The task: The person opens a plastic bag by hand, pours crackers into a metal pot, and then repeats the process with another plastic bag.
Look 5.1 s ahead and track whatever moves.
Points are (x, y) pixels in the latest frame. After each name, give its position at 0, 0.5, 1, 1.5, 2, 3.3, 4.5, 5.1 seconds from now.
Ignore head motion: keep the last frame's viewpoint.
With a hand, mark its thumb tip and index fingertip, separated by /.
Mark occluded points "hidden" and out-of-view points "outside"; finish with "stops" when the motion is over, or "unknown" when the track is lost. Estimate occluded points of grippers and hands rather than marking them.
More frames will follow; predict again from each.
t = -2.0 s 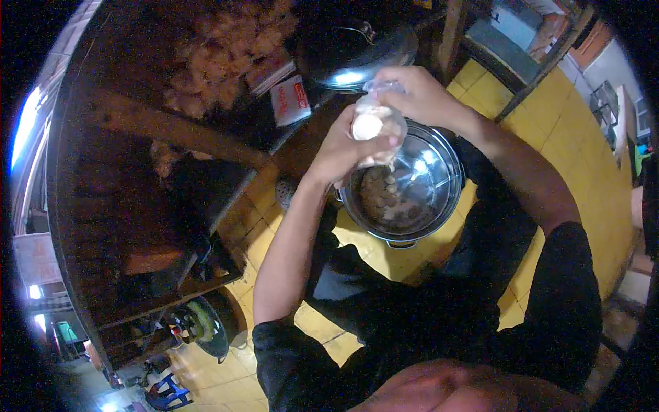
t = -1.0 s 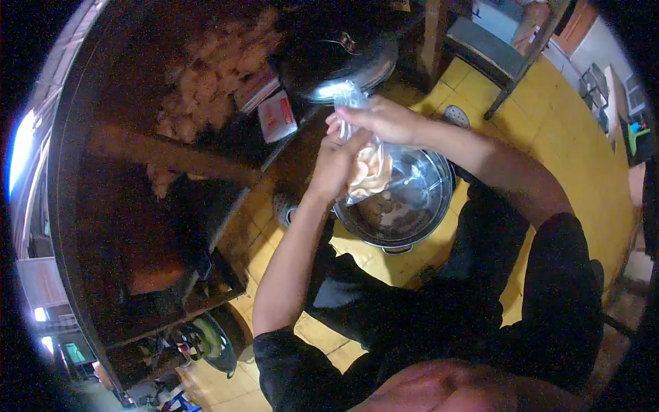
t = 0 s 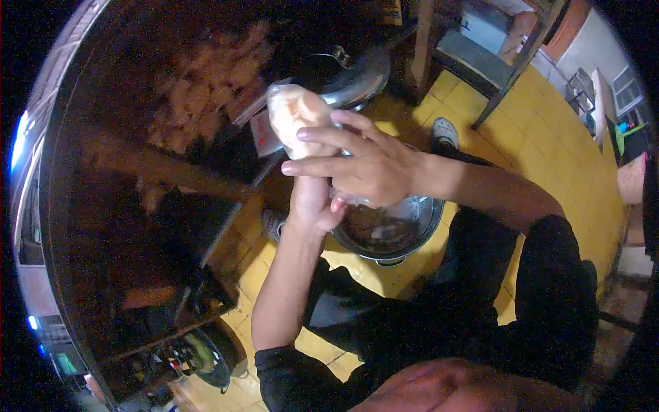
clear plastic bag filled with crackers: (300, 118) (263, 119) (264, 115) (346, 161) (352, 176) (346, 175) (351, 177) (343, 173)
left hand: (320, 129)/(350, 119) (298, 114)/(311, 141) (305, 122)/(315, 134) (324, 143)/(332, 165) (333, 145)/(325, 142) (321, 141)/(321, 134) (346, 148)/(334, 136) (328, 148)/(321, 145)
right hand: (340, 194)/(338, 183) (321, 94)/(333, 117) (322, 114)/(320, 122) (341, 150)/(332, 144) (328, 130)/(331, 131) (332, 136)/(324, 130) (343, 141)/(342, 133) (339, 145)/(333, 138)

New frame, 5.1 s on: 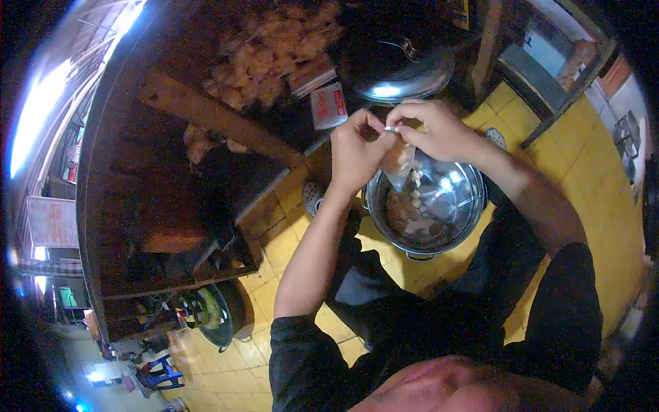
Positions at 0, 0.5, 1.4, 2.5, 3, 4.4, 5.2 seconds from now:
clear plastic bag filled with crackers: (398, 160) (399, 150) (416, 162) hidden hidden hidden hidden
red and white pack of plastic bags: (328, 105) (328, 105) (328, 105) (328, 105) (335, 112) (339, 107) (311, 99)
left hand: (388, 133)/(382, 129) (385, 123)/(386, 114) (412, 143)/(411, 135) (321, 121)/(322, 115) (337, 121)/(337, 118) (342, 116)/(336, 107) (321, 120)/(316, 119)
right hand: (400, 132)/(395, 124) (401, 126)/(399, 119) (411, 123)/(411, 130) (378, 133)/(375, 125) (356, 115)/(354, 110) (349, 112)/(351, 109) (417, 48)/(419, 47)

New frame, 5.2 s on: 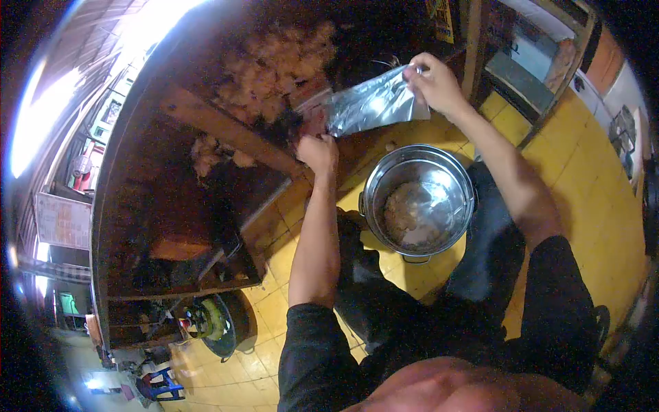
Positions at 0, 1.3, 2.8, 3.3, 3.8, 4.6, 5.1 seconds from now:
clear plastic bag: (375, 102) (356, 149) (377, 185) (404, 184) (401, 187) (395, 186) (395, 188)
red and white pack of plastic bags: (313, 116) (324, 130) stops
handful of pale crackers: hidden hidden (410, 196) (417, 151) (410, 154) stops
left hand: (322, 136)/(317, 135) (347, 145)/(338, 134) (367, 164)/(370, 154) (405, 150)/(413, 148) (411, 150)/(413, 146) (399, 146)/(402, 142) (393, 143)/(399, 143)
right hand: (405, 69)/(407, 67) (392, 159)/(400, 164) (412, 208)/(409, 205) (411, 161)/(404, 151) (411, 161)/(407, 146) (409, 162)/(406, 149) (407, 157)/(400, 143)

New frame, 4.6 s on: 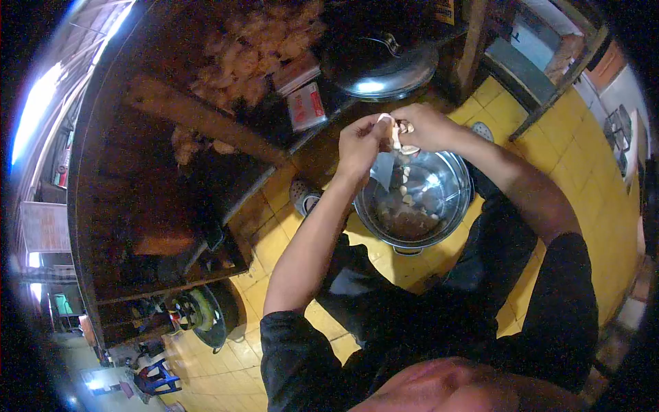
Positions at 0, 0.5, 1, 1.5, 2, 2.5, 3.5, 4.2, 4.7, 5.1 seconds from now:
clear plastic bag: (383, 165) (383, 166) (381, 165) (395, 162) (388, 163) (384, 158) (335, 170) (338, 183) (342, 176) (379, 154)
handful of pale crackers: (397, 133) (400, 131) (400, 135) (411, 130) (393, 134) (390, 132) hidden hidden hidden hidden
handful of pale crackers: hidden hidden hidden hidden hidden hidden hidden hidden (393, 196) (384, 123)
left hand: (387, 120)/(390, 116) (380, 117)/(387, 117) (370, 111)/(384, 118) (407, 136)/(407, 139) (391, 137)/(388, 127) (384, 131)/(385, 126) (322, 155)/(327, 146) (324, 163)/(329, 156) (326, 145)/(339, 140) (378, 130)/(386, 124)
right hand: (398, 138)/(395, 124) (396, 133)/(389, 118) (398, 134)/(397, 130) (404, 138)/(401, 124) (398, 132)/(381, 129) (394, 136)/(386, 123) (372, 155)/(370, 156) (425, 200)/(428, 197) (391, 199)/(396, 198) (379, 114)/(375, 118)

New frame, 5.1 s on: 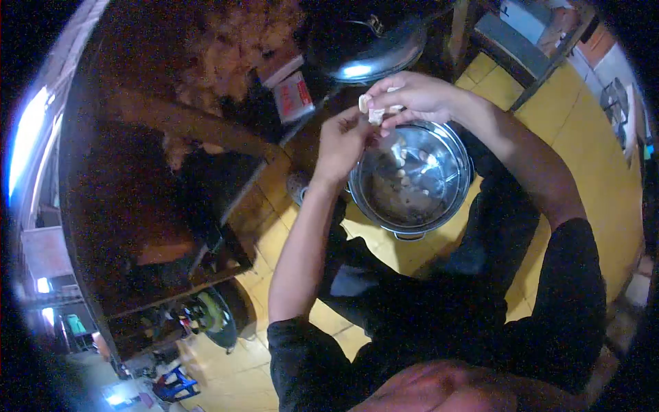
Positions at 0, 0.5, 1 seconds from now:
clear plastic bag: (373, 142) (388, 146) (384, 150)
left hand: (369, 117)/(377, 110) (385, 119)/(379, 102) (366, 112)/(372, 105)
right hand: (369, 100)/(365, 104) (390, 126)/(378, 114) (386, 126)/(378, 112)

